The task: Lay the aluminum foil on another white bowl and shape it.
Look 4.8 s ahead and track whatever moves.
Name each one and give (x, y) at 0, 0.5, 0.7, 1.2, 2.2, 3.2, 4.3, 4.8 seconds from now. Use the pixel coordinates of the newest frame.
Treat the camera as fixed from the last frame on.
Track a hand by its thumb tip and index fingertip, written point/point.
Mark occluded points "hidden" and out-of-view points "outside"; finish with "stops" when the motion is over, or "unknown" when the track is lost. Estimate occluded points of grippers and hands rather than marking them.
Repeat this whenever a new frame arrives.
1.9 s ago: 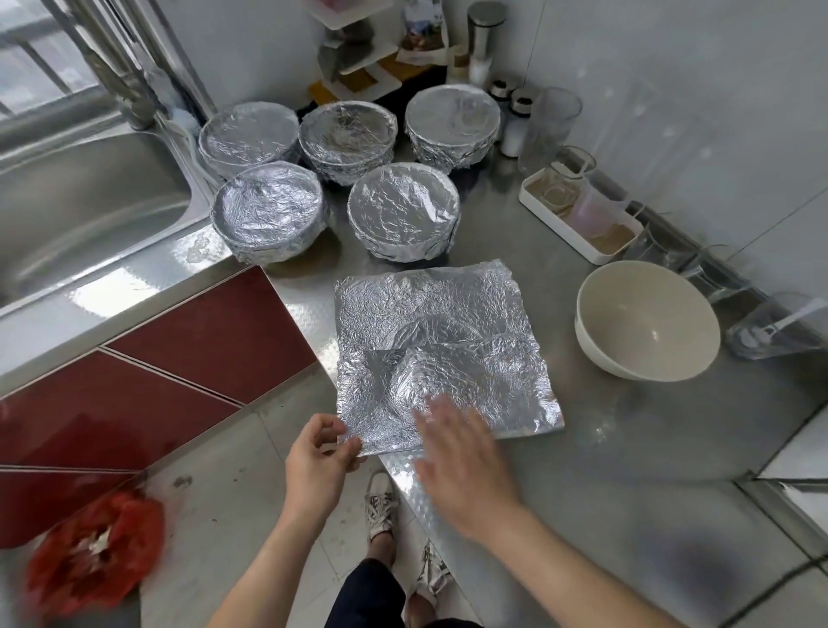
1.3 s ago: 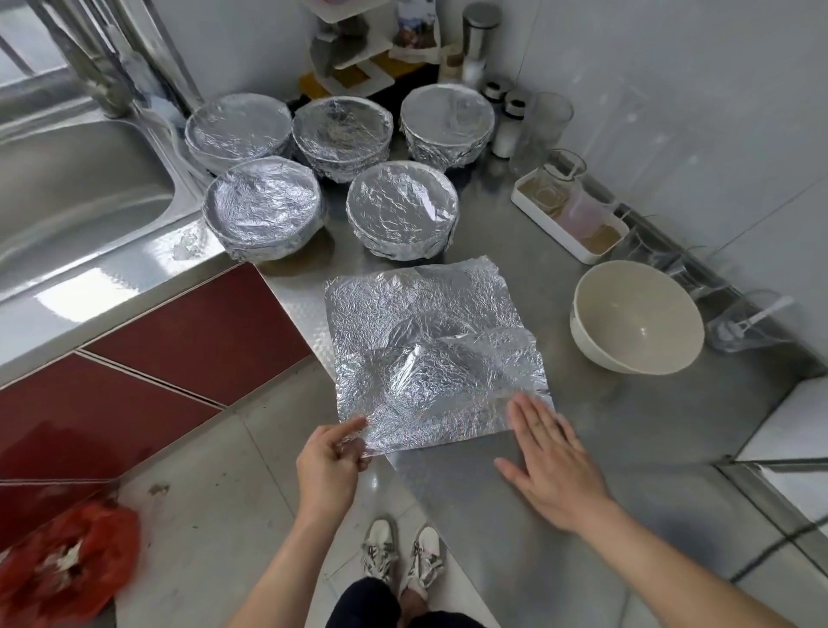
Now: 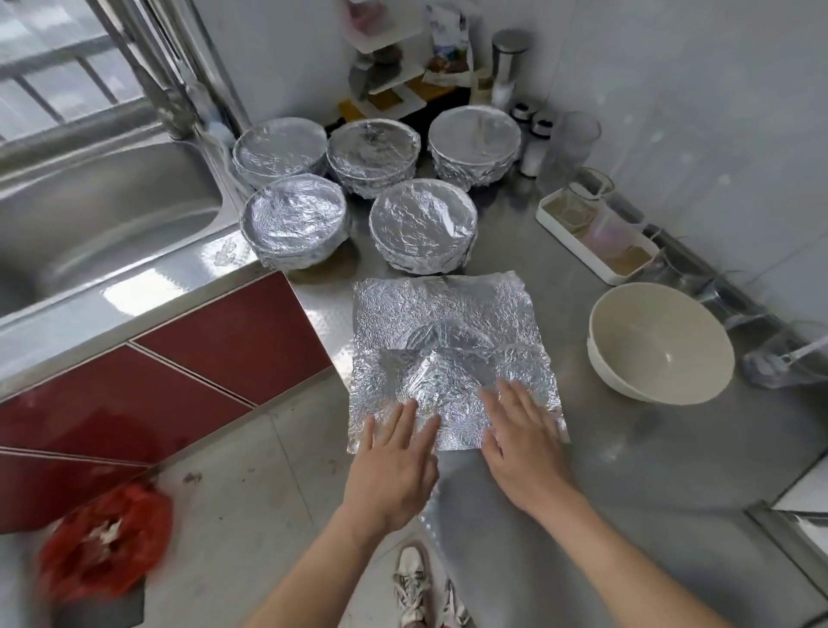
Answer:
aluminum foil sheet: (449, 360) (455, 409) (459, 411) (457, 417) (445, 406) (429, 385) (429, 213) (501, 277)
white bowl: (660, 344) (660, 344) (660, 344) (660, 344) (660, 344) (605, 331) (472, 367) (472, 367)
left hand: (432, 449)/(436, 406) (450, 431)/(437, 393) (449, 432)/(434, 392) (446, 375)/(426, 340) (407, 357)/(381, 317) (447, 460)/(457, 415) (380, 270)/(391, 263) (401, 295)/(391, 301)
right hand: (488, 425)/(481, 386) (464, 401)/(468, 364) (484, 386)/(490, 348) (442, 346)/(429, 318) (443, 332)/(454, 292) (562, 366)/(550, 365) (502, 318)/(516, 295) (548, 331)/(635, 268)

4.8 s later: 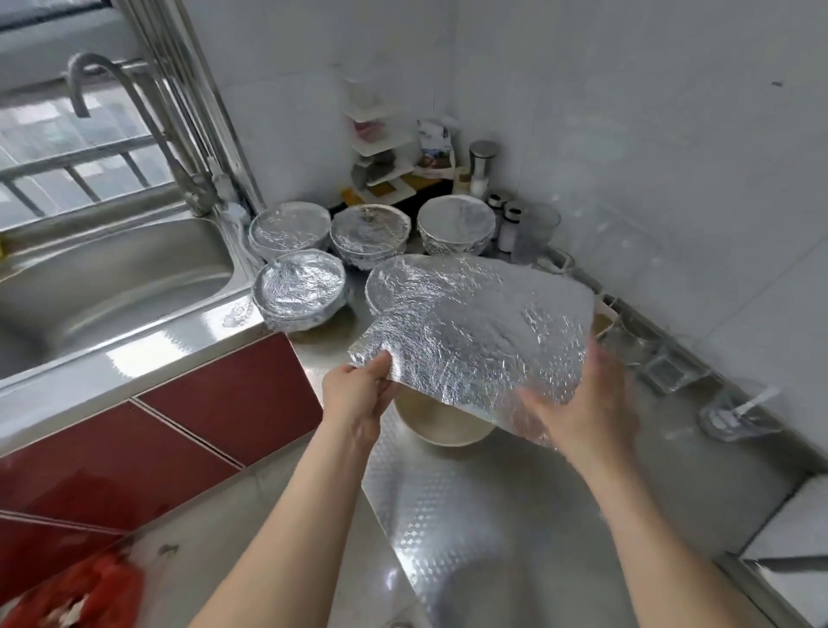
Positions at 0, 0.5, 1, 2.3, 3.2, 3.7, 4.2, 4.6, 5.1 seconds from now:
aluminum foil sheet: (476, 339) (495, 344) (468, 333) (453, 428) (455, 436) (458, 435) (454, 438) (453, 431) (447, 430)
white bowl: (442, 417) (442, 417) (475, 449) hidden hidden hidden hidden hidden hidden
left hand: (392, 354)/(382, 359) (397, 395)/(379, 398) (424, 488)/(420, 465) (458, 503)/(455, 502) (463, 508)/(461, 500) (460, 511)/(459, 500) (462, 504)/(459, 501) (469, 506)/(465, 503) (456, 502)/(456, 500)
right hand: (518, 386)/(586, 332) (528, 370)/(518, 369) (506, 387)/(501, 368) (524, 502)/(492, 475) (530, 474)/(547, 440) (534, 476)/(553, 441) (531, 464)/(568, 425) (474, 496)/(477, 498) (478, 486)/(478, 492)

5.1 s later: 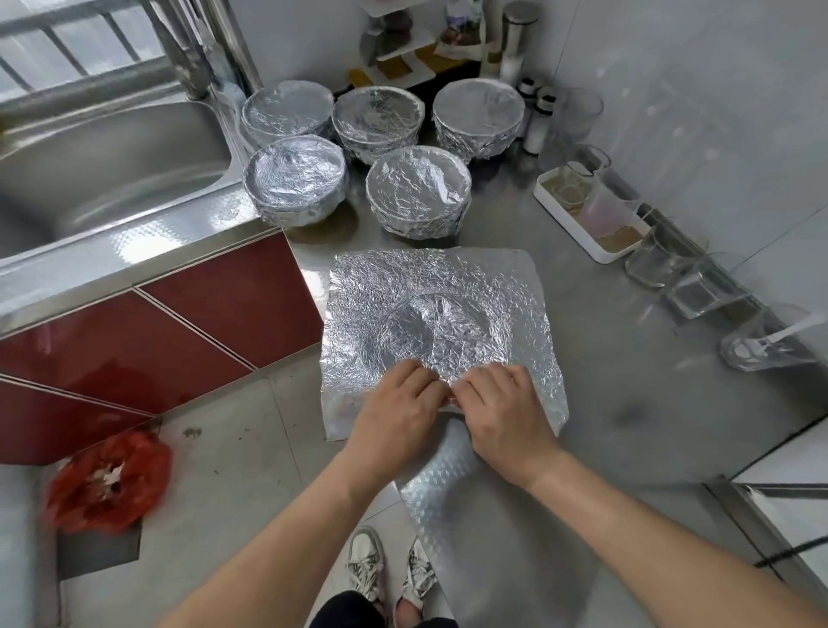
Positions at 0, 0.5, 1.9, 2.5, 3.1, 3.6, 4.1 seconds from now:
aluminum foil sheet: (437, 331) (442, 338) (447, 348) (455, 346) (455, 336) (455, 338) (446, 338)
left hand: (440, 402)/(440, 400) (416, 403)/(420, 397) (402, 403)/(413, 395) (430, 412)/(432, 404) (425, 401)/(429, 401) (399, 392)/(413, 398) (408, 415)/(416, 401)
right hand: (465, 389)/(463, 394) (462, 403)/(461, 401) (524, 359)/(588, 333) (536, 380)/(581, 356) (435, 412)/(441, 409) (427, 401)/(430, 412) (421, 413)/(426, 411)

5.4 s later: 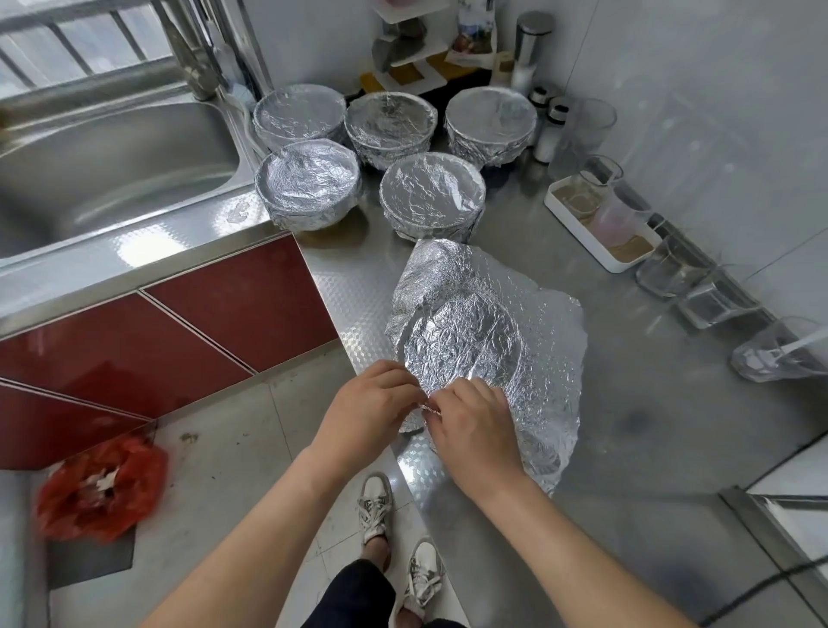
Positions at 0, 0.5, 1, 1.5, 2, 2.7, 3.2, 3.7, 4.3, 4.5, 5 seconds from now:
aluminum foil sheet: (474, 350) (478, 348) (482, 350) (480, 351) (479, 350) (478, 352) (480, 354) (479, 355) (489, 364) stops
left hand: (423, 401)/(425, 402) (427, 410)/(441, 402) (420, 400)/(436, 405) (427, 414)/(434, 407) (398, 400)/(420, 399) (413, 412)/(433, 402) (409, 399)/(426, 399) (436, 411)/(438, 406) (408, 392)/(426, 384) (433, 412)/(441, 400) (424, 409)/(439, 405)
right hand: (429, 415)/(437, 412) (442, 409)/(445, 404) (457, 413)/(458, 421) (452, 420)/(453, 416) (453, 415)/(454, 423) (448, 420)/(452, 419) (444, 407)/(445, 415) (453, 424)/(451, 413) (433, 407)/(436, 401) (456, 408)/(454, 406) (465, 421)/(465, 424)

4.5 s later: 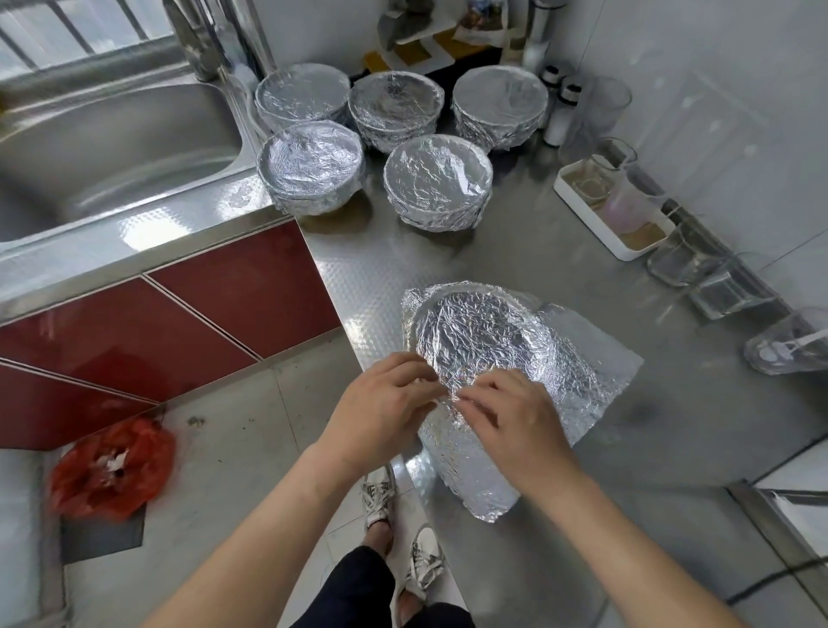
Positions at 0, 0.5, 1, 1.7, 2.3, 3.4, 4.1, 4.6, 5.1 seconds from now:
aluminum foil sheet: (489, 355) (490, 352) (495, 353) (486, 348) (486, 356) (466, 343) (473, 339) stops
left hand: (435, 401)/(444, 388) (426, 397)/(441, 393) (433, 388)/(443, 395) (446, 397)/(451, 397) (454, 418)/(482, 404) (516, 393)/(496, 399) (513, 391)/(497, 399) (462, 389)/(469, 383) (466, 402)/(464, 395)
right hand: (458, 397)/(457, 395) (467, 410)/(468, 413) (455, 407)/(458, 410) (465, 407)/(470, 413) (566, 349)/(568, 326) (521, 386)/(512, 377) (528, 376)/(524, 387) (518, 403)/(513, 390) (525, 395)/(508, 394)

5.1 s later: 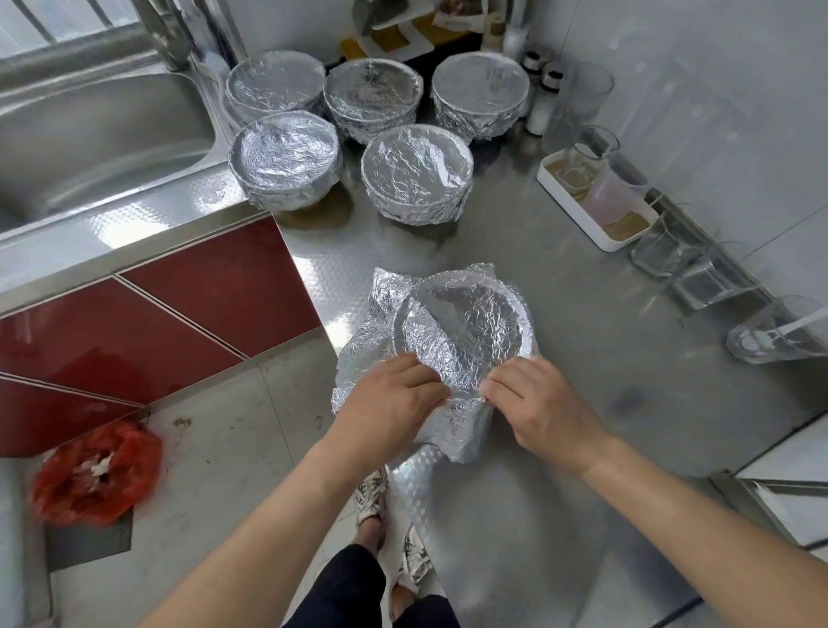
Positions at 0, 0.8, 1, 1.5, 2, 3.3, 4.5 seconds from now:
left hand: (446, 401)/(444, 394) (470, 402)/(465, 397) (465, 366)/(459, 351) (470, 391)/(466, 380) (476, 397)/(468, 397) (488, 391)/(484, 397) (497, 390)/(494, 392)
right hand: (507, 391)/(489, 391) (498, 382)/(497, 392) (504, 384)/(497, 369) (501, 364)/(498, 355) (496, 393)/(488, 392) (526, 370)/(533, 340) (525, 368)/(522, 384)

